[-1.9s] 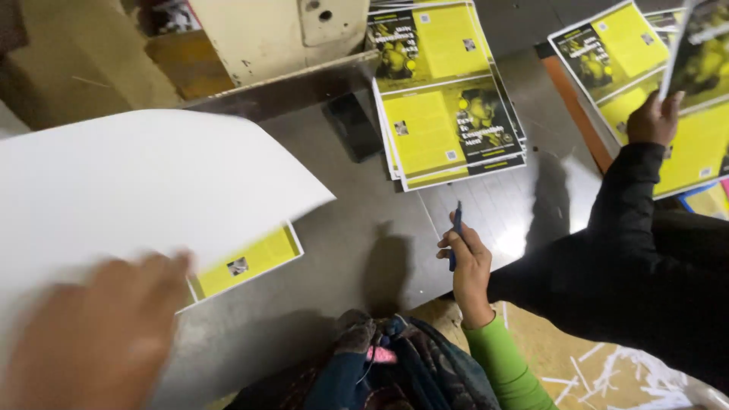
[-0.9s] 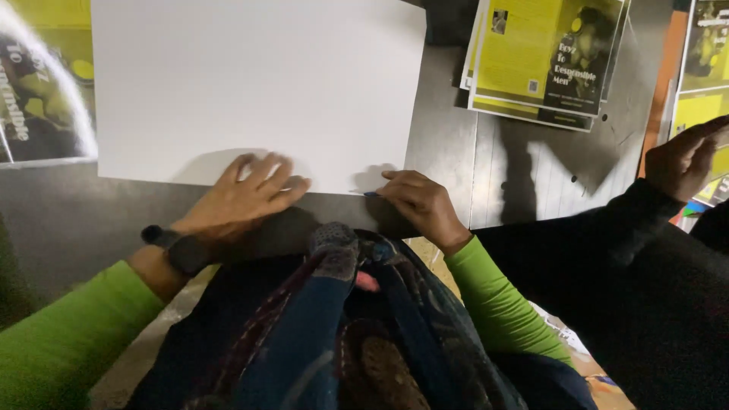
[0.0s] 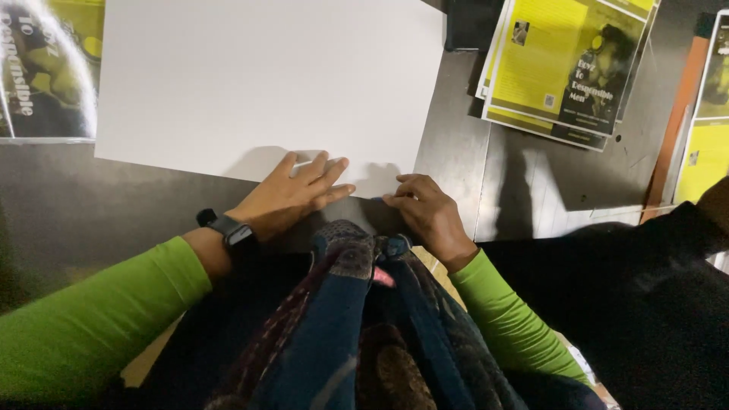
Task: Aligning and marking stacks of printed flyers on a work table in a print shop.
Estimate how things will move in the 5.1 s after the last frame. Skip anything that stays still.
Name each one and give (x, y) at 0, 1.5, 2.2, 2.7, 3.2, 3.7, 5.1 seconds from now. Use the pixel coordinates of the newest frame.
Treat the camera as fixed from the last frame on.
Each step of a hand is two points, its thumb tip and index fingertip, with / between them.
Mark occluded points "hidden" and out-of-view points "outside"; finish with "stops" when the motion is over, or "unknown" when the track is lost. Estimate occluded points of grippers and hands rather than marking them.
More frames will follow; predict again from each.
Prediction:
blue utility knife: (390, 197) (415, 202) (458, 249) (451, 210) (501, 203) (533, 186) (490, 166)
yellow and black flyer sheet with white back: (268, 80) (269, 86) outside outside (534, 42) (572, 48) outside
yellow and black flyer sheet with white back: (48, 66) (48, 66) (48, 66) (48, 66) (48, 66) (48, 66) (140, 18)
right hand: (394, 203)/(387, 202) (388, 199)/(386, 208) (420, 248)/(461, 214) (437, 185)/(442, 198) (478, 186)/(481, 194) (521, 164)/(524, 167) (475, 161)/(476, 150)

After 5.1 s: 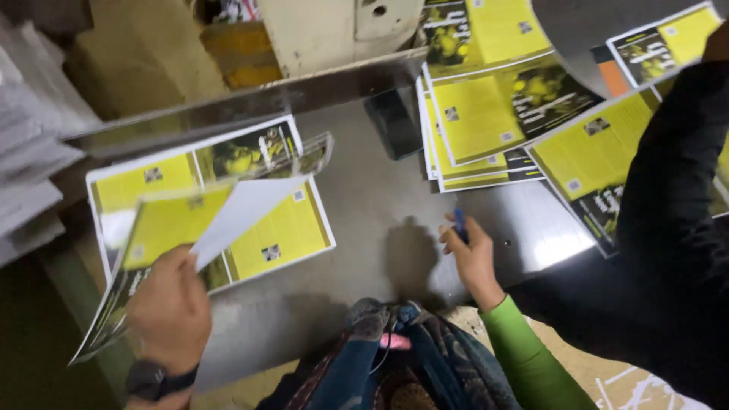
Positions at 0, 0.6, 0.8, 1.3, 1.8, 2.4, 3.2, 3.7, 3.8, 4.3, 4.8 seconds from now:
blue utility knife: (461, 228) (430, 246) (440, 249) (441, 262) (384, 197) (369, 180) (377, 198) (403, 246) (407, 256) (424, 293) (432, 321)
yellow and black flyer sheet with white back: (199, 228) (222, 224) (252, 247) (282, 266) (273, 258) (266, 259) stops
left hand: (188, 262)/(191, 249) (97, 237)/(104, 220) (174, 168)/(184, 157) (306, 186)/(319, 170) (322, 202)/(341, 174) (328, 209)/(342, 174) (328, 204)/(342, 174) (330, 200)/(343, 173) (327, 201)/(343, 172) (319, 204)/(343, 170) (318, 207)/(341, 171)
right hand: (446, 228)/(446, 219) (430, 256)/(418, 245) (442, 257)/(433, 259) (441, 270)/(446, 256) (381, 206)/(379, 191) (369, 187)/(363, 172) (376, 202)/(373, 191) (400, 251)/(397, 238) (405, 261)/(401, 245) (424, 297)/(416, 279) (432, 321)/(425, 303)

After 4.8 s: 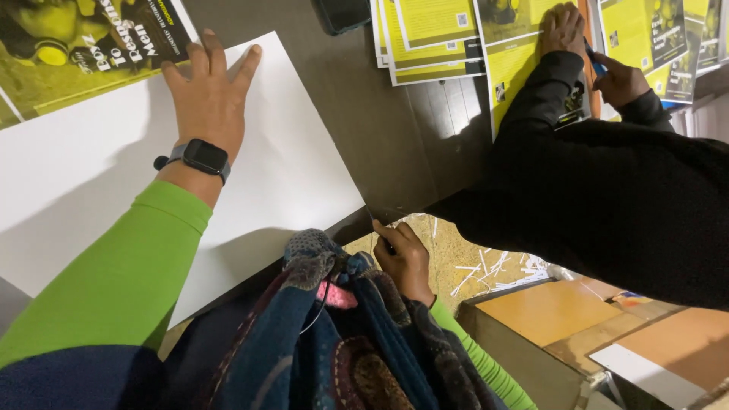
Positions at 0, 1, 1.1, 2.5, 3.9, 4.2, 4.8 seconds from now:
blue utility knife: (383, 238) (345, 94) (347, 101) (419, 253) (418, 231) (413, 222) (397, 207)
yellow and black flyer sheet with white back: (160, 182) (165, 199) (162, 199) (145, 82) outside (123, 150) (173, 135)
left hand: (223, 103)/(253, 47) (200, 83)/(213, 57) (193, 80)/(206, 53) outside outside (51, 277)/(62, 282) (115, 251)/(104, 250)
right hand: (381, 237)/(375, 220) (297, 107)/(308, 98) (299, 116)/(309, 106) (435, 259)/(418, 237) (407, 235)/(411, 223) (405, 220)/(402, 204) (382, 208)/(382, 194)

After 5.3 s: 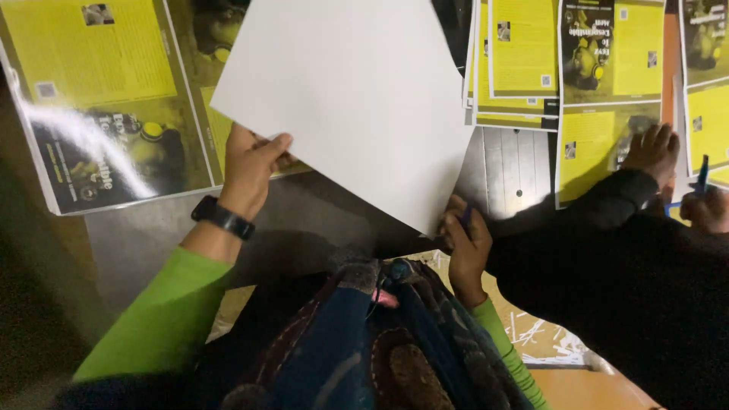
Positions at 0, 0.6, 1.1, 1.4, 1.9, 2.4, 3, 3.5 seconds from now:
blue utility knife: (466, 220) (445, 219) (483, 224) (485, 233) (382, 178) (371, 165) (368, 161) (371, 178)
yellow and black flyer sheet with white back: (347, 91) (300, 82) (417, 116) (418, 104) (419, 107) (415, 112) stops
left hand: (291, 135)/(268, 112) (218, 149)/(207, 185) (343, 104)/(332, 89) (345, 92)/(302, 16) (371, 137)/(346, 63) (368, 132)/(346, 62) stops
right hand: (450, 215)/(455, 198) (421, 218)/(433, 199) (459, 218)/(465, 224) (473, 232)/(485, 223) (381, 182)/(376, 164) (373, 172)/(366, 152) (369, 169)/(362, 152) (377, 186)/(370, 173)

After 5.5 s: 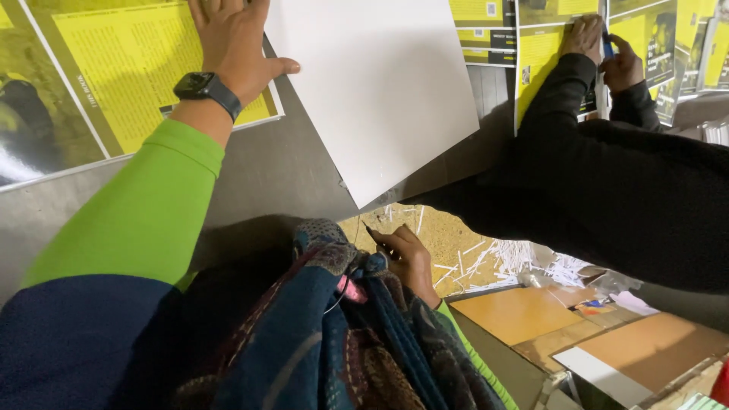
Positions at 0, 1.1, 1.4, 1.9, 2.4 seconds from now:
blue utility knife: (379, 240) (395, 159) (396, 161) (393, 164) (391, 173)
yellow and black flyer sheet with white back: (364, 63) (380, 58) (378, 39) (372, 41) (398, 80)
left hand: (298, 67)/outside (348, 176)/(334, 163) (326, 110)/(311, 100) outside (279, 62)/(272, 57)
right hand: (378, 245)/(376, 230) (396, 157)/(392, 152) (395, 157)/(391, 152) (393, 160)/(390, 155) (390, 167)/(387, 161)

